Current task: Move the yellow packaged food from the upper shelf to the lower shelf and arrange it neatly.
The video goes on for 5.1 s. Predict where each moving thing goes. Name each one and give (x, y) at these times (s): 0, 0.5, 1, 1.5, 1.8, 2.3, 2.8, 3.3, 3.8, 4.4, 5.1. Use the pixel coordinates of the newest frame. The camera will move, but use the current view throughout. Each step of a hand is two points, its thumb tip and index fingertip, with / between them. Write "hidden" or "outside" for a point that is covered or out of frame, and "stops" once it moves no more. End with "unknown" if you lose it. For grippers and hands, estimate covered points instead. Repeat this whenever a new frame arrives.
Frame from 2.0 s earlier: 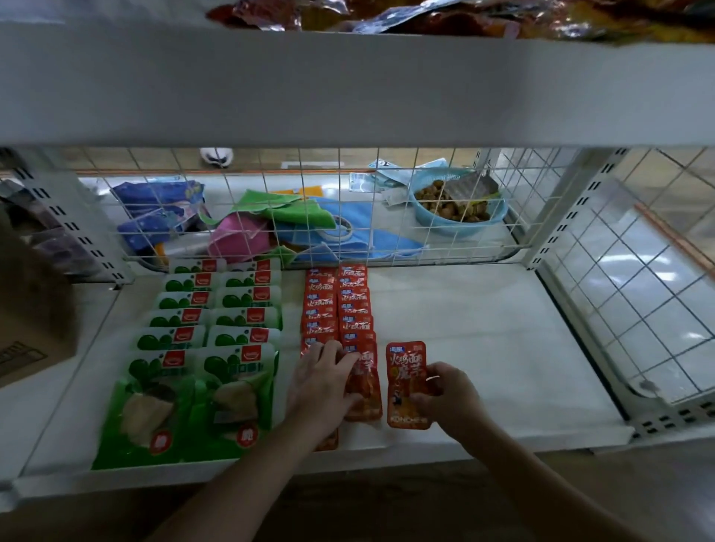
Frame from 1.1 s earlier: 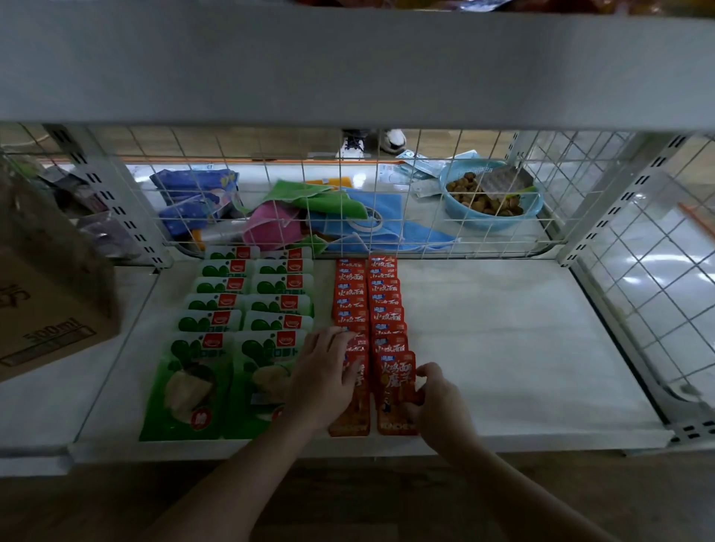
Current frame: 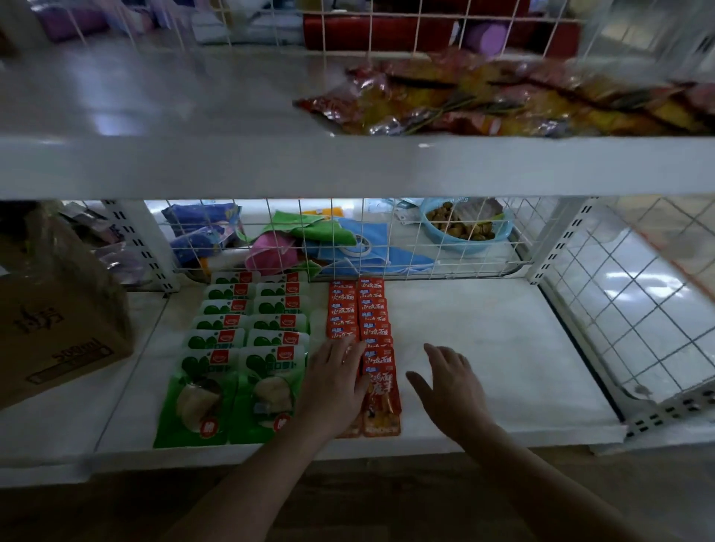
yellow Konchew snack packet: (344, 113) (344, 113) (344, 113) (344, 113) (375, 105) (321, 100) (325, 57) (335, 37) (415, 42) (511, 257) (449, 328)
yellow Konchew snack packet: hidden (413, 119) (413, 119) (413, 119) (413, 119) (397, 127) (401, 129) (437, 74) (497, 117) (543, 263) (476, 335)
left hand: (373, 370)/(362, 337) (408, 335)/(385, 276) (489, 297)/(451, 229) (386, 89)/(333, 143) (443, 62)/(336, 115) (358, 118)/(291, 17) (321, 62)/(326, 11) (329, 61)/outside (404, 96)/(409, 27) (473, 304)/(488, 240) (447, 350)/(431, 306)
right hand: (407, 370)/(426, 340) (436, 342)/(450, 294) (502, 278)/(517, 237) (522, 68)/(528, 106) (461, 49)/(467, 58) (410, 62)/(407, 91) (405, 104)/(433, 72) (434, 43)/outside (570, 110)/(560, 85) (671, 343)/(648, 268) (506, 362)/(501, 336)

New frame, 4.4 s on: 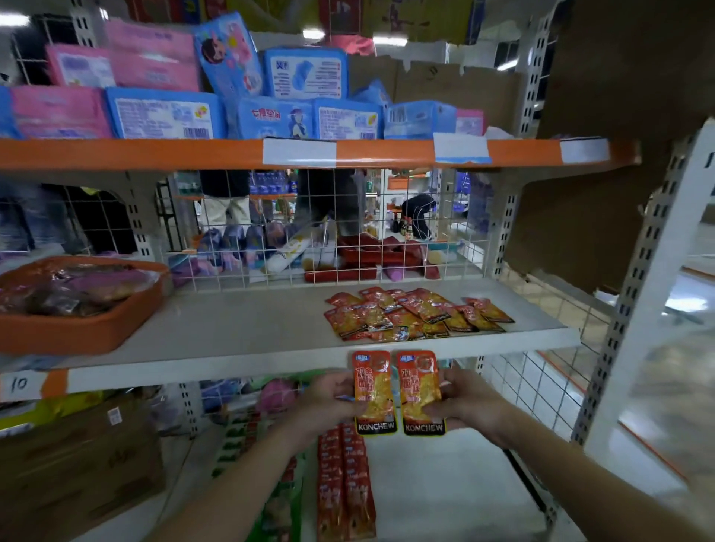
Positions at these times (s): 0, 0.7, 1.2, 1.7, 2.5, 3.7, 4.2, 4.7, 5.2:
yellow Konchew snack packet: (373, 391) (383, 433) (376, 428) (380, 435) (387, 424) (380, 405) stops
yellow Konchew snack packet: (419, 391) (416, 441) (402, 426) (401, 444) (415, 455) (386, 431) stops
left hand: (368, 408)/(371, 385) (386, 446)/(378, 422) (378, 443)/(374, 415) (380, 449)/(381, 415) (389, 432)/(388, 419) (372, 425)/(374, 410) (375, 429)/(375, 411) (376, 430)/(375, 412) (385, 424)/(381, 408)
right hand: (426, 415)/(420, 391) (421, 452)/(419, 437) (406, 436)/(403, 423) (405, 453)/(404, 442) (416, 461)/(418, 447) (392, 430)/(393, 424) (390, 437)/(397, 430) (393, 437)/(397, 432) (406, 421)/(415, 415)

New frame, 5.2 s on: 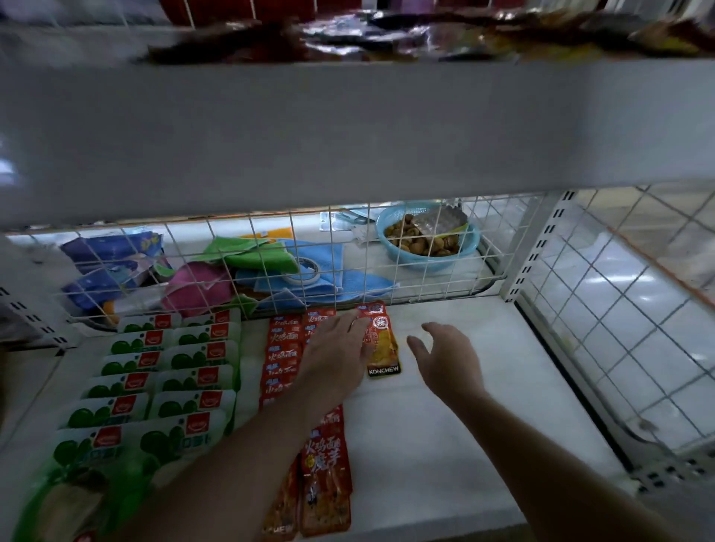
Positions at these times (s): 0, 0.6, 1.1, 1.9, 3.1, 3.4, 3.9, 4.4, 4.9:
yellow Konchew snack packet: hidden (235, 80) (235, 80) (235, 80) (249, 86) (222, 79) outside outside outside
yellow Konchew snack packet: hidden (337, 61) (337, 61) (337, 61) (353, 81) (374, 88) outside outside outside
left hand: (374, 339)/(368, 311) (405, 373)/(390, 312) (478, 421)/(424, 286) outside/(160, 58) outside (198, 42)/outside outside outside unknown
right hand: (411, 334)/(426, 321) (464, 395)/(484, 329) (543, 375)/(544, 298) outside (293, 26)/(361, 31) (336, 38)/outside outside outside unknown

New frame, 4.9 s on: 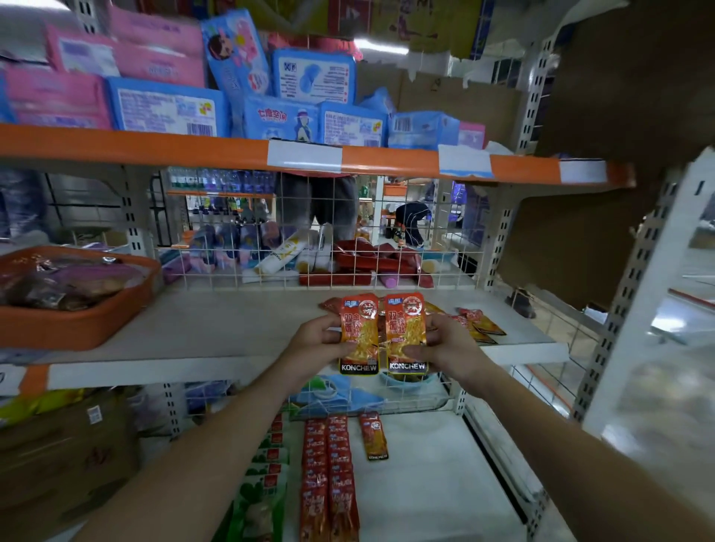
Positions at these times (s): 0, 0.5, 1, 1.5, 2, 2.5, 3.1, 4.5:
yellow Konchew snack packet: (359, 334) (383, 400) (377, 449) (368, 452) (367, 445) (375, 451) (377, 452) (374, 431)
yellow Konchew snack packet: (406, 333) (427, 404) (415, 446) (398, 444) (389, 435) (407, 452) (406, 453) (378, 458)
left hand: (356, 349)/(356, 328) (379, 419)/(377, 392) (378, 462)/(373, 437) (369, 461)/(359, 413) (371, 451)/(365, 416) (373, 456)/(372, 424) (375, 455)/(368, 421) (365, 438)/(362, 422)
right hand: (405, 354)/(410, 339) (428, 433)/(429, 405) (418, 469)/(421, 448) (397, 457)/(401, 443) (388, 446)/(391, 433) (403, 463)/(409, 452) (405, 464)/(410, 452) (381, 454)/(389, 443)

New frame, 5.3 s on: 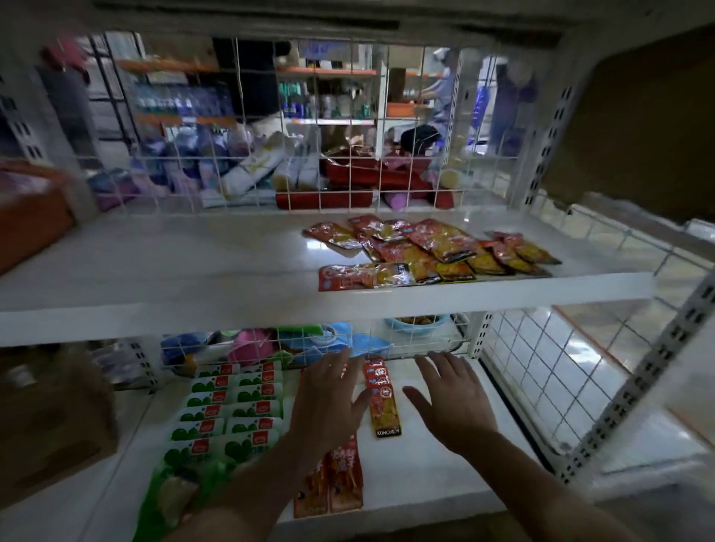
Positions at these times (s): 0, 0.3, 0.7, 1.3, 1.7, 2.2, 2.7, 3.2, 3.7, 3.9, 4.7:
yellow Konchew snack packet: (373, 227) (373, 227) (373, 227) (373, 227) (370, 226) (373, 225) (365, 219) (348, 230) (355, 271) (365, 314) (368, 402)
yellow Konchew snack packet: (442, 240) (442, 240) (442, 240) (442, 240) (442, 240) (428, 232) (430, 223) (396, 216) (423, 273) (441, 312) (423, 409)
left hand: (372, 387)/(360, 359) (383, 399)/(372, 356) (410, 356)/(397, 307) (391, 255)/(377, 234) (390, 220)/(367, 245) (387, 238)/(362, 228) (366, 238)/(372, 207) (346, 252)/(343, 227) (350, 300)/(347, 268) (361, 345)/(357, 306) (368, 427)/(362, 395)
right hand: (404, 383)/(417, 355) (424, 392)/(441, 367) (441, 346)/(456, 318) (429, 258)/(440, 244) (428, 228)/(440, 224) (426, 238)/(448, 216) (432, 231)/(445, 213) (402, 232)/(406, 224) (426, 307)/(430, 283) (443, 351)/(449, 321) (423, 434)/(428, 413)

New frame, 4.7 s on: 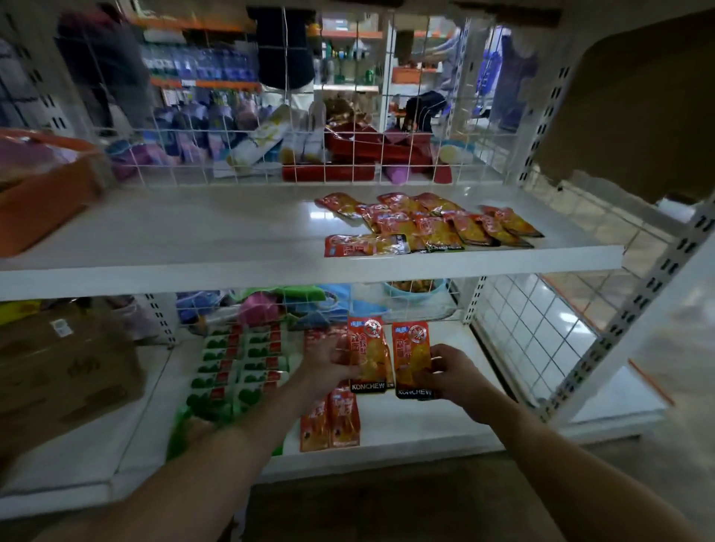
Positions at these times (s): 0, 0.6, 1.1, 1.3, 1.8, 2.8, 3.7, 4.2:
yellow Konchew snack packet: (366, 354) (370, 350) (375, 364) (379, 371) (382, 377) (380, 362) stops
yellow Konchew snack packet: (412, 360) (396, 352) (400, 360) (409, 370) (415, 372) (387, 389) stops
left hand: (365, 374)/(361, 349) (369, 363)/(363, 344) (377, 375)/(369, 338) (378, 383)/(374, 346) (382, 386)/(374, 349) (367, 375)/(363, 346) (372, 364)/(365, 343) (363, 349)/(355, 323)
right hand: (412, 380)/(416, 363) (397, 365)/(400, 353) (400, 370)/(402, 361) (410, 380)/(412, 370) (416, 384)/(420, 372) (384, 396)/(394, 386) (391, 372)/(403, 358) (383, 351)/(397, 323)

